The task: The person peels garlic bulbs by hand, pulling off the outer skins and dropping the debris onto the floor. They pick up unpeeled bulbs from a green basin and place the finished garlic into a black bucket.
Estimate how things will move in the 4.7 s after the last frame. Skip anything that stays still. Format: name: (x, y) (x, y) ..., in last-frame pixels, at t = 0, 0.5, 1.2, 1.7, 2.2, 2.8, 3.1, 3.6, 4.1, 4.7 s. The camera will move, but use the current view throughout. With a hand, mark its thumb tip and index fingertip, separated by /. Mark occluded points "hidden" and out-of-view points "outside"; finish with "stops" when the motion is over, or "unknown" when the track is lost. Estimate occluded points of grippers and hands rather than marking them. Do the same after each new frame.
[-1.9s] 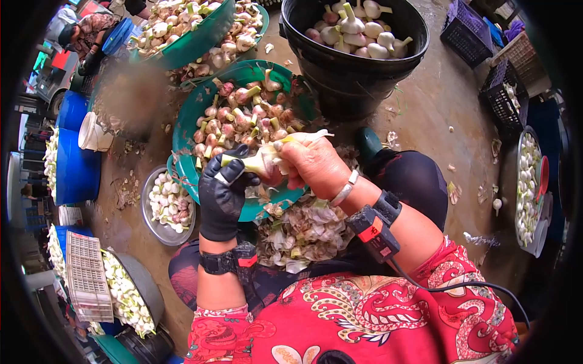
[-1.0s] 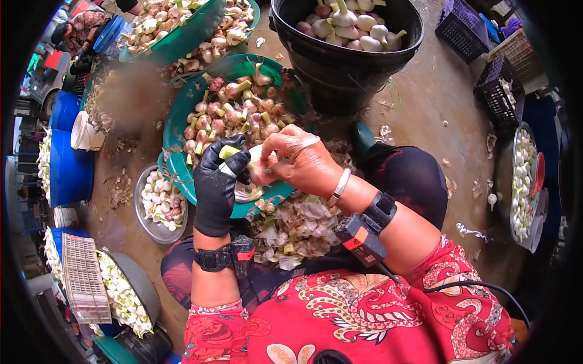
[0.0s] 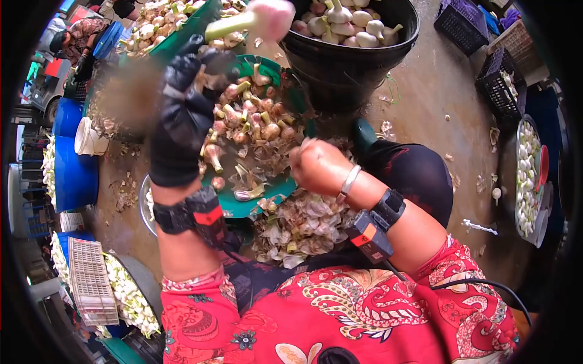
pink-streaked garlic bulb: (269, 18) (296, 18) hidden hidden hidden hidden hidden hidden hidden hidden
large white garlic bulb: hidden (264, 120) (268, 144) (257, 162) (259, 153) (270, 160) (282, 140) (228, 155) (271, 159) hidden
small peeling knife: hidden hidden (231, 159) (221, 176) (217, 177) (225, 176) (223, 184) (197, 175) (230, 167) hidden
left hand: (201, 76)/(213, 55) (270, 118)/(265, 114) (241, 140)/(256, 144) (232, 167)/(236, 156) (234, 163)/(239, 153) (234, 170)/(236, 158) (234, 166)/(232, 146) (201, 160)/(214, 149) (241, 154)/(253, 147) (275, 148)/(271, 151)
right hand: (296, 174)/(300, 172) (297, 145)/(298, 135) (259, 161)/(266, 123) (253, 139)/(246, 147) (255, 158)/(249, 137) (268, 159)/(250, 156) (269, 153)/(264, 128) (310, 102)/(300, 89) (283, 157)/(284, 153) (298, 201)/(297, 199)

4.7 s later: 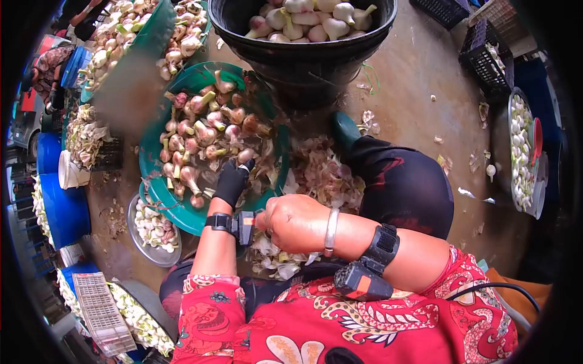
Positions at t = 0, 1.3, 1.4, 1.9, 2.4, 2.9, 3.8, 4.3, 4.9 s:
pink garlic bulb: (246, 157) (227, 176) (226, 182) (241, 206) (238, 186) (238, 203) (227, 168) (231, 170) (241, 164)
small peeling knife: hidden (183, 227) (189, 222) (202, 223) (189, 233) (197, 222) (211, 210) (214, 222) (229, 214)
left hand: (249, 162)/(245, 164) (200, 212)/(198, 200) (207, 210)/(204, 194) (207, 223)/(212, 209) (198, 217)/(197, 194) (205, 213)/(207, 195) (213, 194)/(222, 181) (215, 201)/(226, 198) (233, 192)/(245, 183)
right hand: (273, 234)/(272, 231) (216, 221)/(205, 171) (217, 220)/(201, 173) (224, 206)/(231, 225) (219, 206)/(215, 187) (223, 197)/(218, 189) (239, 183)/(244, 176) (267, 145)/(271, 147) (262, 165)/(269, 158)

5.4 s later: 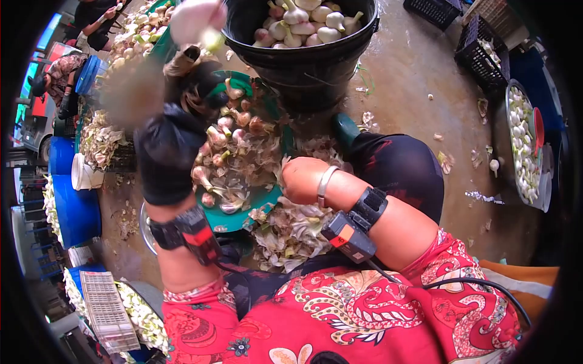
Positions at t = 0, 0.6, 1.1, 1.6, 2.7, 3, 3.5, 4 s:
pink garlic bulb: (198, 20) (260, 30) hidden hidden hidden hidden hidden hidden
large brownish garlic bulb: (256, 124) (257, 123) (256, 125) (235, 159) (236, 183) (228, 167) (236, 173) (234, 189)
small peeling knife: hidden hidden hidden (209, 202) (204, 198) (201, 199) (187, 194) (201, 204)
left hand: (169, 93)/(194, 73) (271, 136)/(268, 127) (249, 156)/(250, 149) (219, 189)/(223, 179) (215, 189)/(214, 177) (212, 190)/(212, 178) (205, 187)/(204, 169) (209, 188)/(209, 175)
right hand: (284, 187)/(293, 184) (271, 172)/(269, 154) (260, 157)/(259, 109) (230, 170)/(228, 146) (231, 156)/(223, 178) (225, 166)/(217, 153) (231, 176)/(221, 169) (223, 163)/(220, 162)

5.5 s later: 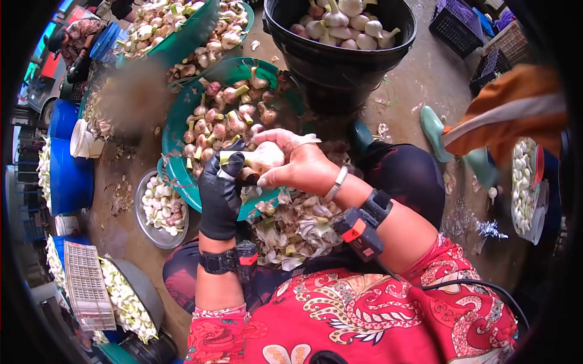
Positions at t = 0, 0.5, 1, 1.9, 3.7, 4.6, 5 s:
large brownish garlic bulb: (267, 157) (273, 158) (276, 170) (232, 163) hidden hidden hidden
small pinkish garlic bulb: hidden hidden hidden (258, 133) (271, 131) (277, 154) (275, 153)
small peeling knife: (225, 175) (229, 178) (226, 178) (198, 173) hidden (243, 169) (242, 167)
left hand: (238, 159)/(241, 147) (243, 169)/(243, 144) (247, 172)/(246, 147) (207, 161)/(217, 153) (258, 151)/(262, 141) (249, 149)/(259, 145) (256, 154)/(260, 142)
right hand: (261, 183)/(255, 143) (268, 163)/(261, 147) (279, 165)/(271, 170) (290, 220)/(292, 198) (295, 160)/(293, 136) (269, 170)/(276, 134) (268, 164)/(275, 135)

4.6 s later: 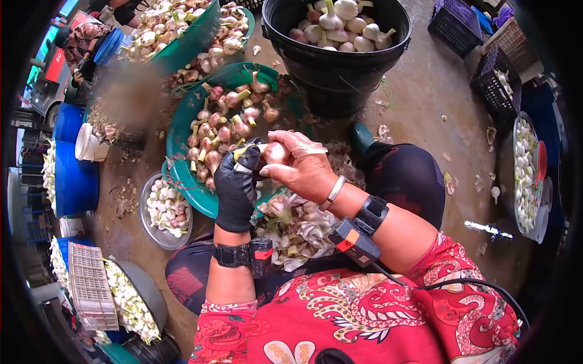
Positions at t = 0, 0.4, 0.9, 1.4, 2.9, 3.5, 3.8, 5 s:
small pinkish garlic bulb: (275, 155) (274, 153) (275, 192) (262, 175) hidden hidden hidden hidden
tan garlic bulb: (271, 114) (271, 114) (271, 114) (271, 114) (272, 114) (287, 127) (276, 150) (270, 176)
small peeling knife: (242, 168) (242, 167) (249, 179) (230, 192) hidden (256, 133) (238, 160) (219, 190)
left hand: (249, 149)/(258, 145) (255, 154)/(259, 143) (260, 178)/(260, 162) (246, 174)/(244, 156) (266, 115)/(265, 113) (267, 119)/(279, 118) (253, 147)/(261, 145) (229, 176)/(237, 158)
right hand: (267, 169)/(274, 135) (266, 164)/(273, 136) (268, 175)/(265, 193) (263, 163)/(260, 164) (306, 141)/(307, 129) (282, 145)/(298, 99) (270, 146)/(266, 133) (262, 152)/(262, 168)

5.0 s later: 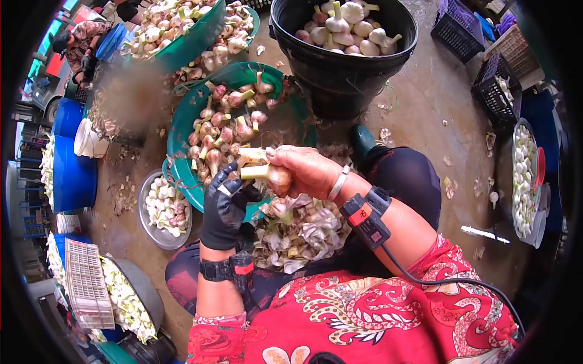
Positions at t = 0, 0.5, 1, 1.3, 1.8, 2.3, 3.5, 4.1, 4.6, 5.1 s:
tan garlic bulb: (277, 177) (273, 175) (241, 160) (271, 145) (284, 144) (308, 143) hidden hidden hidden hidden
small pale pink garlic bulb: (258, 117) (258, 117) (258, 117) (258, 117) (258, 117) (258, 117) (267, 122) (277, 146) (276, 149) (286, 200)
small peeling knife: (225, 190) (240, 182) (212, 179) (245, 178) (256, 180) (284, 180) hidden hidden (230, 177) (256, 193)
left hand: (236, 176)/(244, 158) (253, 175)/(256, 162) (216, 162)/(227, 148) (252, 162)/(264, 152) (264, 164)/(276, 159) (298, 166)/(303, 159) (272, 135)/(269, 133) (255, 149)/(264, 144) (249, 165)/(255, 154) (261, 189)/(266, 173)
right hand: (270, 153)/(269, 169) (265, 161)/(265, 162) (301, 189)/(299, 179) (289, 154)/(290, 146) (320, 138)/(315, 133) (322, 137)/(324, 136) (311, 153)/(302, 134) (270, 168)/(271, 127) (270, 161)/(268, 134) (275, 183)/(275, 198)

